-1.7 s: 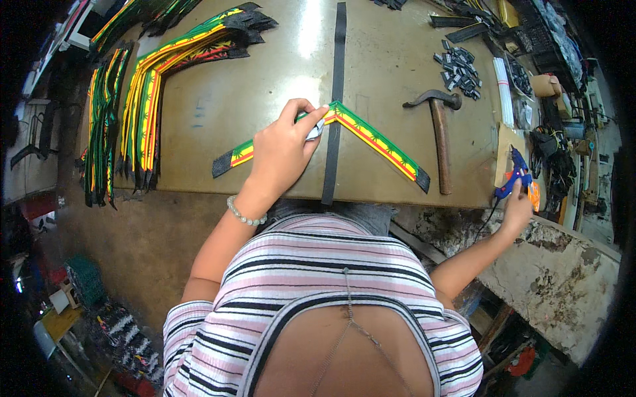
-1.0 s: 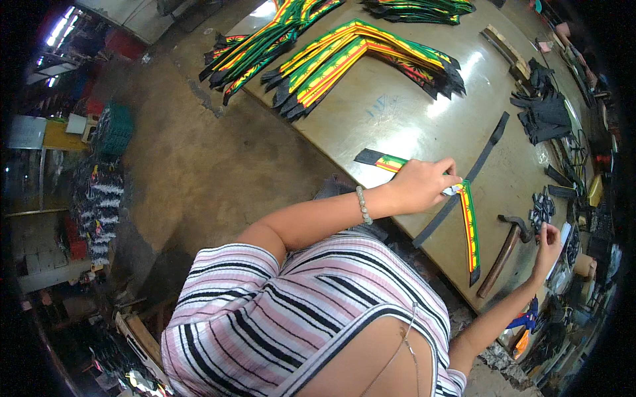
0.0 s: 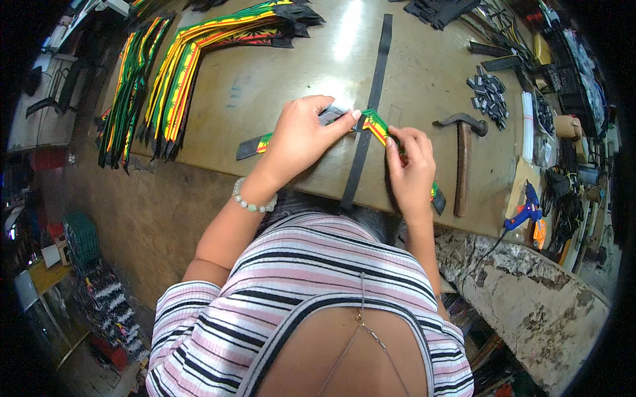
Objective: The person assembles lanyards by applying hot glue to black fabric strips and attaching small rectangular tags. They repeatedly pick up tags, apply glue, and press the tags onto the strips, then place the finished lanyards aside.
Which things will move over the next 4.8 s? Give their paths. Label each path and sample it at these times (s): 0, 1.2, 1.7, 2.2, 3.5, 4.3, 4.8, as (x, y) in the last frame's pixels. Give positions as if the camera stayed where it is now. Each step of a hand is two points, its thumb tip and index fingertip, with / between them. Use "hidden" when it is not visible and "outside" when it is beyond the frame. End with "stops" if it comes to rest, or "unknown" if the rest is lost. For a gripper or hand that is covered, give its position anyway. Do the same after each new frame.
green, yellow and red V-shaped strap: (371, 119) (369, 128) (373, 133) (373, 131) (371, 133) (371, 133) (387, 78)
black fabric strip: (374, 102) (368, 112) (369, 118) (375, 101) (369, 106) (369, 106) (358, 123)
wooden-handled hammer: (464, 159) (464, 159) (464, 159) (464, 159) (467, 149) (461, 150) (479, 155)
bunch of white tags: (333, 115) (345, 129) (347, 129) (355, 133) (342, 133) (332, 141) (325, 121)
left hand: (358, 119)/(340, 120) (353, 131)/(355, 121) (356, 131)/(356, 121) (366, 137)/(364, 118) (345, 137)/(350, 120) (346, 142)/(345, 125) (350, 117)/(339, 127)
right hand: (391, 141)/(394, 129) (355, 185)/(354, 163) (372, 118)/(380, 121) (371, 108)/(378, 106) (460, 150)/(466, 158) (454, 161)/(461, 159) (419, 122)/(403, 119)

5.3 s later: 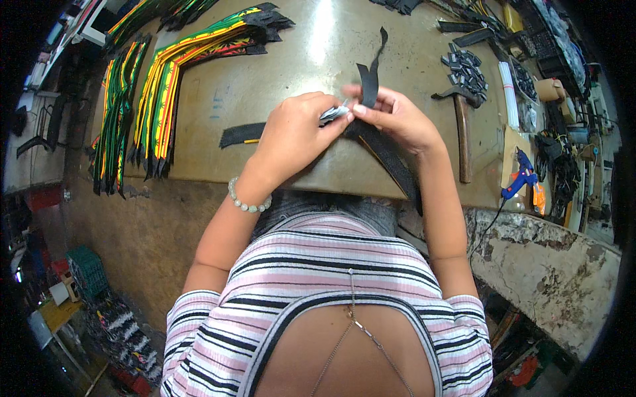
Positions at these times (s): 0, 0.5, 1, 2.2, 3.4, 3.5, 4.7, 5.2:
green, yellow and red V-shaped strap: (362, 129) (355, 113) (359, 120) (371, 113) stops
black fabric strip: (369, 87) (346, 125) (351, 138) (357, 157) stops
blue hot glue gun: (522, 174) (522, 174) (522, 174) (406, 101) (524, 167) stops
bunch of white tags: (333, 113) (331, 114) (342, 124) (327, 129) (335, 127) (337, 130) (323, 121) (327, 133)
left hand: (346, 118)/(339, 108) (337, 119)/(332, 107) (336, 131)/(352, 112) (329, 131)/(338, 116) (323, 89)/(351, 75) (333, 93)/(356, 77) (355, 126)/(354, 115) (351, 119)/(364, 135)
right hand: (357, 111)/(349, 93) (354, 121)/(348, 98) (360, 158)/(348, 142) (397, 108)/(413, 97) (508, 170)/(505, 181) (474, 150)/(467, 141) (384, 140)/(391, 116) (395, 149)/(389, 131)

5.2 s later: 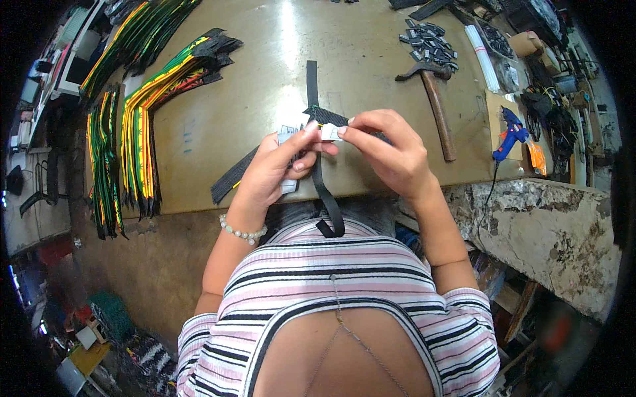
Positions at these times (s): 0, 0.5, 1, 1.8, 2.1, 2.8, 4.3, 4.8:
green, yellow and red V-shaped strap: (316, 113) (316, 113) (316, 113) (316, 113) (316, 113) (329, 118) (320, 118) (320, 118)
black fabric strip: (317, 164) (317, 164) (317, 164) (317, 164) (318, 138) (324, 103) (313, 77) (313, 77)
wooden-handled hammer: (436, 104) (436, 104) (436, 104) (436, 104) (436, 104) (436, 104) (358, 129) (421, 96)
bunch of white tags: (288, 144) (297, 143) (296, 123) (284, 149) (293, 127) (302, 118) (282, 143) (284, 146)
small white tag: (331, 132) (338, 137) (321, 123) (316, 119) (315, 119) hidden (334, 118) (334, 118)
left hand: (308, 125)/(326, 137) (327, 144)/(322, 144) (312, 125)/(299, 125) (294, 150)/(292, 135) (304, 134)/(297, 124) (314, 121)/(300, 113) (289, 143)/(283, 125) (297, 145)/(285, 127)
right hand: (359, 144)/(346, 128) (346, 143)/(338, 132) (328, 125)/(336, 130) (323, 121)/(334, 123) (322, 122)/(335, 123) (322, 86)/(315, 85) (345, 137)/(364, 140) (358, 108)/(364, 98)

